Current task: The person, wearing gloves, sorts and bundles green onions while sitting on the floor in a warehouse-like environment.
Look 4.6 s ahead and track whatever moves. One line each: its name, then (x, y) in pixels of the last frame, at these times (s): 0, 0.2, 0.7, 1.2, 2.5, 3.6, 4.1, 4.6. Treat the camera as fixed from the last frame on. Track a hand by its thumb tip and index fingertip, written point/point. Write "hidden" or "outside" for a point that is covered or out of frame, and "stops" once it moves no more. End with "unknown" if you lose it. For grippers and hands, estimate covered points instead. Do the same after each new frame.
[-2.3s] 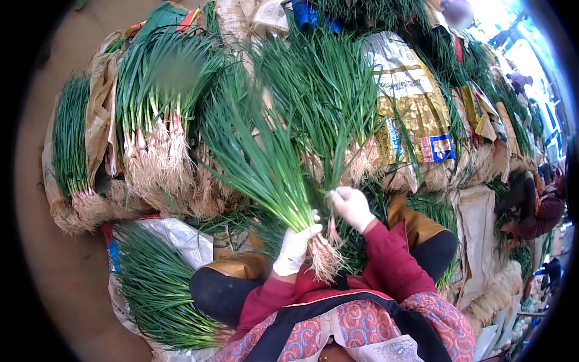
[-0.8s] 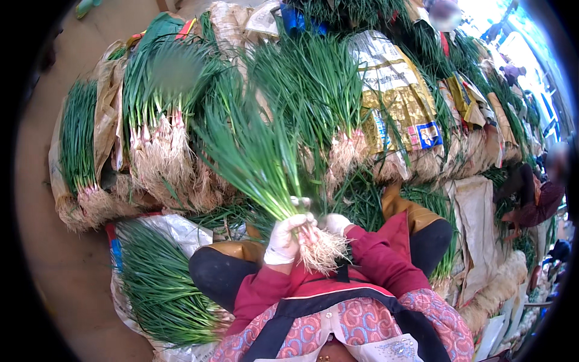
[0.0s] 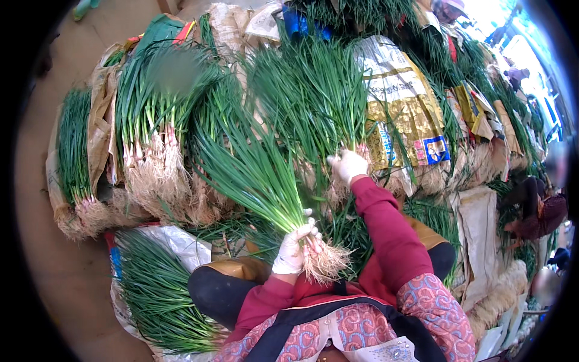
single green onion: hidden (344, 114) (314, 159) (297, 173) hidden hidden hidden hidden
left hand: (310, 228)/(310, 212) (307, 226)/(306, 211) (313, 227)/(312, 213) (312, 230)/(317, 223) (308, 226)/(306, 210) (316, 237)/(322, 232) (304, 233)/(299, 208) (312, 231)/(311, 215)
right hand: (332, 158)/(343, 160) (344, 153)/(348, 153) (345, 204)/(339, 216) (305, 202)/(305, 209) (336, 179)/(336, 188) (317, 221)/(308, 224) (341, 186)/(344, 183) (362, 168)/(363, 169)

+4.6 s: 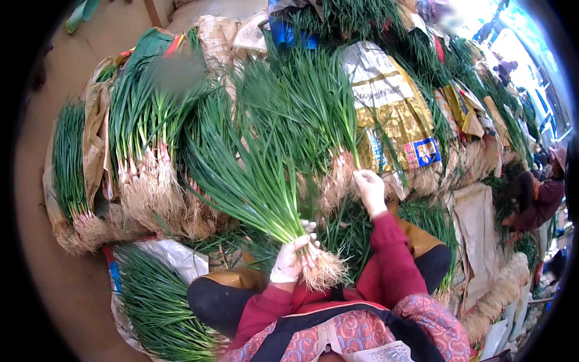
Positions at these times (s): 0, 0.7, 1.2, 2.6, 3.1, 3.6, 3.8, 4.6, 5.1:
bunch of green onions: (260, 195) (269, 194) (277, 191) (268, 191) (269, 193) (263, 191) (259, 194) (270, 194) (269, 197)
single green onion: (350, 131) (315, 175) hidden hidden hidden hidden hidden hidden hidden
single green onion: hidden hidden hidden hidden hidden (336, 125) (339, 117) (309, 186) (312, 180)
left hand: (306, 240)/(304, 223) (312, 244)/(322, 235) (315, 248)/(319, 237) (312, 238)/(319, 228) (312, 242)/(312, 230) (305, 237)/(307, 221) (305, 239)/(305, 223) (312, 237)/(315, 230) (315, 239)/(318, 232)
right hand: (354, 175)/(355, 176) (319, 203)/(308, 210) (312, 226)/(310, 229) (315, 207)/(306, 213) (329, 205)/(325, 214) (345, 158)/(349, 157) (364, 153)/(359, 156) (316, 217)/(316, 226) (309, 209)/(311, 207)

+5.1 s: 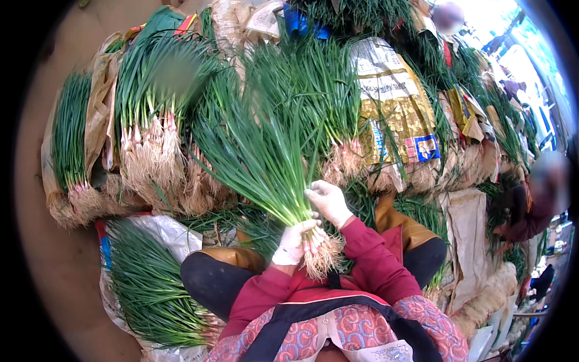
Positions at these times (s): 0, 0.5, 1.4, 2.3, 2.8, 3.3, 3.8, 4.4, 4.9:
bunch of green onions: (269, 176) (249, 173) (266, 172) (267, 175) (263, 175) (271, 176) (276, 172) (267, 170) (267, 174)
single green onion: (312, 163) (284, 161) (315, 169) hidden hidden hidden hidden hidden hidden
single green onion: hidden hidden hidden hidden (320, 154) (308, 168) hidden hidden hidden
single green onion: hidden hidden hidden hidden hidden hidden hidden (332, 126) (323, 158)
left hand: (311, 221)/(315, 215) (287, 220)/(285, 204) (307, 214)/(310, 204) (304, 220)/(309, 203) (306, 217)/(308, 203) (312, 222)/(316, 214) (311, 225)/(316, 220) (303, 215)/(307, 198) (306, 215)/(311, 204)
right hand: (308, 191)/(309, 190) (326, 224)/(331, 222) (327, 231)/(323, 231) (327, 189)/(329, 187) (332, 198)/(329, 198) (311, 195)/(307, 203) (315, 205)/(317, 212) (340, 155)/(345, 158) (330, 204)/(324, 211)

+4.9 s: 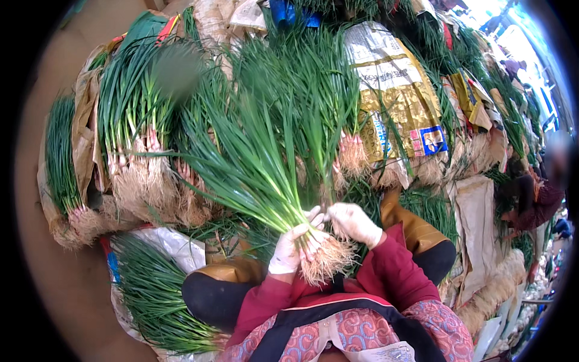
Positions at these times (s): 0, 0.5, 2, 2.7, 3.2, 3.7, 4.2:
bunch of green onions: (261, 184) (269, 181) (264, 187) (257, 184) (258, 182) (265, 180) (266, 171)
single green onion: (321, 161) (311, 173) hidden hidden hidden hidden hidden
single green onion: hidden hidden hidden hidden (321, 131) (300, 171) hidden
left hand: (306, 226)/(310, 212) (307, 231)/(315, 222) (306, 234)/(311, 224) (294, 229)/(308, 213) (299, 229)/(306, 213) (306, 228)/(315, 214) (307, 232)/(314, 223)
right hand: (331, 211)/(326, 218) (312, 209)/(315, 220) (305, 195)/(313, 199) (357, 251)/(358, 249) (334, 164)/(339, 164) (325, 197)/(318, 208) (305, 207)/(308, 211)

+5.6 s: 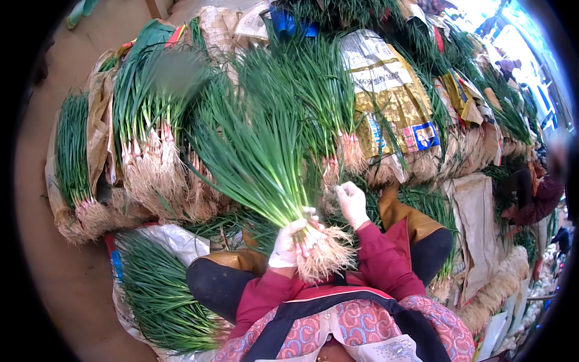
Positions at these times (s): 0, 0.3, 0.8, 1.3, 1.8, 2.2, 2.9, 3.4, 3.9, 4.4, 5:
bunch of green onions: (267, 174) (255, 172) (259, 170) (268, 167) (269, 178) (266, 178) (265, 177) (268, 175) (263, 178) (266, 179) (271, 174)
single green onion: hidden hidden (321, 126) (293, 165) hidden hidden hidden hidden hidden hidden hidden
single green onion: hidden hidden hidden hidden hidden hidden hidden hidden hidden (317, 155) (306, 166)
left hand: (300, 223)/(304, 210) (295, 215)/(304, 195) (298, 216)/(304, 203) (301, 215)/(311, 209) (303, 225)/(309, 216) (304, 222)/(310, 213) (303, 221)/(310, 215) (304, 221)/(311, 213) (305, 221)/(307, 202) (307, 217)/(312, 204) (307, 218)/(316, 211)
right hand: (330, 198)/(332, 201) (332, 159)/(333, 154) (341, 161)/(344, 164) (311, 193)/(310, 206) (334, 195)/(336, 201) (314, 197)/(315, 205) (324, 202)/(324, 205) (308, 205)/(304, 199) (321, 197)/(325, 192) (327, 188)/(331, 187) (311, 194)/(311, 201)

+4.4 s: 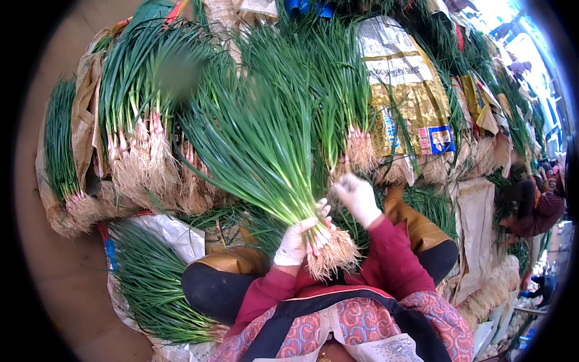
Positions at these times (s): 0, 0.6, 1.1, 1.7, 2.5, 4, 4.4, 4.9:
bunch of green onions: (271, 174) (278, 168) (277, 163) (278, 165) (269, 169) (279, 174) (280, 169) (276, 169)
single green onion: (329, 149) (317, 163) hidden hidden hidden hidden hidden hidden
left hand: (315, 220)/(321, 204) (315, 220)/(324, 213) (314, 215)/(323, 213) (317, 215)/(324, 199) (308, 221)/(315, 200) (314, 226)/(326, 219) (314, 223)/(327, 211) (308, 221)/(321, 214)
right hand: (338, 187)/(342, 186) (321, 193)/(320, 201) (320, 190)/(325, 195) (365, 136)/(370, 141) (348, 246)/(350, 243) (337, 208)/(337, 216) (342, 206)/(345, 195) (336, 205)/(334, 210)

